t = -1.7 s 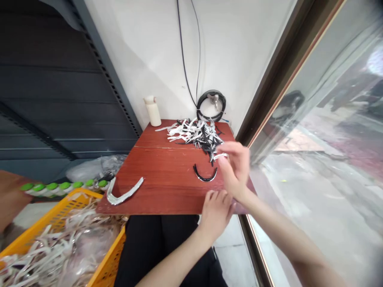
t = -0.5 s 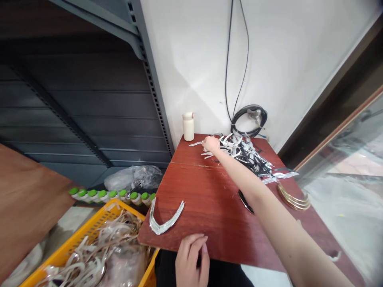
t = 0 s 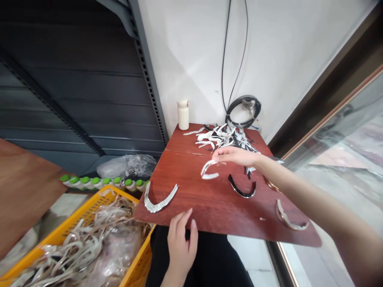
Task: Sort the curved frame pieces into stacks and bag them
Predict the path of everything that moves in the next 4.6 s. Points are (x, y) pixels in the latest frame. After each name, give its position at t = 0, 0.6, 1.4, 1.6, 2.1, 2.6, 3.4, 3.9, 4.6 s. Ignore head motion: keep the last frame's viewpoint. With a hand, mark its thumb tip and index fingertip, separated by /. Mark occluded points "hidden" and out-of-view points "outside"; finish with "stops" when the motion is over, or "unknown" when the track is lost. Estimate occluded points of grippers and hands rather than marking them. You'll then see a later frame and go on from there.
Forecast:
curved rose-gold frame piece: (205, 169) (204, 215) (199, 220) (199, 219) (206, 223) (204, 224) hidden hidden hidden
curved rose-gold frame piece: hidden hidden hidden (208, 131) (200, 167) (198, 205) (199, 214) hidden hidden
curved rose-gold frame piece: hidden hidden hidden hidden hidden hidden hidden (207, 138) (205, 162)
left hand: (190, 223)/(191, 211) (200, 223)/(204, 218) (195, 226)/(195, 220) (194, 224)/(193, 217) (201, 228)/(203, 228) (202, 228)/(198, 219) (201, 225)/(201, 218) (201, 225)/(203, 221) (200, 227)/(203, 223)
right hand: (213, 160)/(215, 164) (198, 172)/(197, 171) (211, 139)/(210, 140) (213, 139)/(212, 138) (207, 174)/(204, 168) (202, 214)/(201, 206) (203, 216)/(200, 214) (212, 142)/(213, 142) (205, 156)/(203, 156)

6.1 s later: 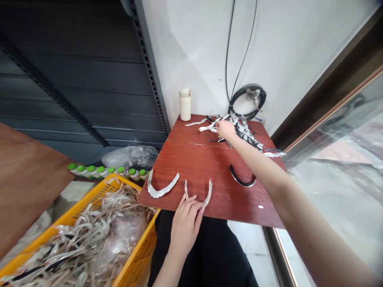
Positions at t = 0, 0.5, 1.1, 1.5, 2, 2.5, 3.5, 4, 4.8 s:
curved rose-gold frame piece: (214, 124) (209, 127) (211, 127) (220, 122) (203, 179) (202, 186) (196, 201) hidden hidden
left hand: (201, 211)/(204, 206) (200, 210)/(204, 204) (200, 209)/(203, 206) (201, 209)/(203, 206) (202, 209)/(204, 205) (202, 210)/(200, 200) (201, 208)/(194, 195) (200, 208)/(202, 199) (199, 207)/(201, 203)
right hand: (218, 127)/(216, 127) (212, 131)/(212, 129) (215, 131)/(213, 130) (224, 123)/(221, 122) (208, 172)/(210, 174) (208, 188)/(206, 187) (201, 202)/(193, 200) (221, 133)/(220, 134) (221, 125)/(223, 124)

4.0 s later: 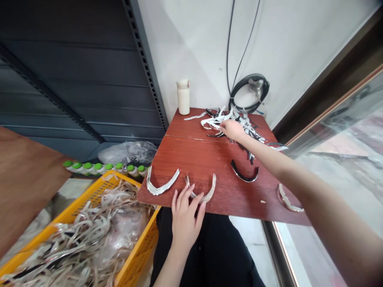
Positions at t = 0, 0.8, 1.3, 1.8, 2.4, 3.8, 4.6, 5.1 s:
curved rose-gold frame piece: hidden (220, 116) (213, 127) (196, 190) hidden hidden hidden hidden
curved rose-gold frame piece: hidden hidden hidden hidden hidden (202, 173) (195, 190) (195, 191)
stack of curved rose-gold frame pieces: (204, 200) (202, 200) (203, 196) (200, 193) (203, 192) (205, 197) (200, 192) (200, 193)
left hand: (201, 204)/(204, 195) (200, 203)/(202, 200) (203, 205)/(201, 198) (204, 205)/(196, 193) (204, 206)/(201, 197) (204, 206)/(203, 202) (204, 205)/(194, 193) (204, 205)/(195, 193)
right hand: (222, 127)/(221, 127) (222, 119)/(223, 118) (220, 134)/(216, 138) (199, 191)/(202, 190) (207, 172)/(208, 174) (221, 167)/(215, 166) (199, 191)/(201, 192) (200, 195)/(200, 190)

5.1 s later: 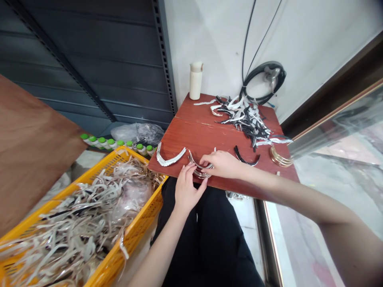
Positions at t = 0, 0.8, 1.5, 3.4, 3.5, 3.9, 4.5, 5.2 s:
clear plastic zip bag: hidden hidden hidden hidden (133, 192) (125, 195) (148, 223) (168, 216)
left hand: (205, 179)/(198, 167) (205, 179)/(200, 171) (204, 179)/(200, 173) (134, 193)/(127, 191) (132, 195)/(127, 194) (120, 196)/(120, 199) (161, 245)/(169, 240) (186, 213)/(183, 212)

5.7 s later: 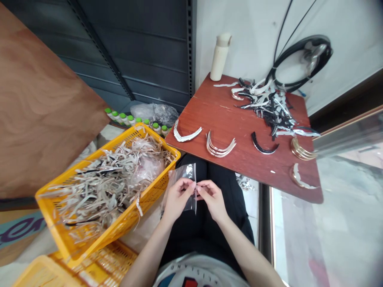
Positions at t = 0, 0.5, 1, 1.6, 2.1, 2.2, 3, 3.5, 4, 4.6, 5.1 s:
stack of curved rose-gold frame pieces: (218, 152) (218, 152) (218, 152) (218, 152) (218, 152) (218, 152) (218, 152) (218, 152) (217, 152) (219, 151) (209, 205)
clear plastic zip bag: (182, 183) (182, 183) (182, 183) (184, 182) (187, 184) (190, 185) (191, 178) (186, 173) (188, 172) (185, 174) (185, 174)
left hand: (195, 185)/(194, 186) (194, 185)/(193, 189) (194, 186)/(193, 191) (197, 191)/(197, 193) (187, 193)/(187, 196) (184, 193)/(184, 196) (192, 200)/(189, 182) (187, 183)/(188, 183) (191, 185)/(193, 183) (190, 186)/(190, 179) (193, 188)/(192, 184)
right hand: (198, 188)/(197, 186) (198, 189)/(197, 186) (195, 195)/(195, 189) (198, 191)/(198, 185) (201, 192)/(202, 194) (204, 191)/(205, 192) (191, 194)/(196, 176) (210, 178)/(207, 168) (217, 155)/(217, 155) (221, 153)/(219, 155) (224, 214)/(214, 212)

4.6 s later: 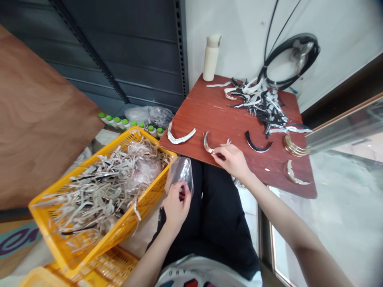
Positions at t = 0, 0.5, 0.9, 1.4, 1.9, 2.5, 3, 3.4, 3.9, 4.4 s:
stack of curved rose-gold frame pieces: (213, 151) (203, 207) (208, 202) (199, 196) (188, 185) (175, 184) (178, 175) (171, 174) (163, 189) hidden
clear plastic zip bag: (180, 176) (181, 177) (187, 179) (188, 181) (181, 183) (181, 183) (183, 178) (182, 179) (180, 182) (187, 197)
left hand: (186, 188)/(185, 181) (189, 190)/(188, 186) (192, 195)/(194, 193) (192, 198)/(194, 198) (185, 193)/(186, 193) (183, 198)/(184, 197) (185, 197)/(187, 195) (183, 191)/(185, 190) (201, 196)/(204, 198) (198, 165)/(200, 168)
right hand: (215, 154)/(213, 155) (218, 215)/(207, 214) (217, 210)/(208, 206) (200, 207)/(195, 208) (186, 208)/(186, 208) (187, 209)/(186, 203) (188, 198)/(186, 191) (192, 196)/(188, 185) (199, 174)/(200, 173) (198, 172)/(197, 181)

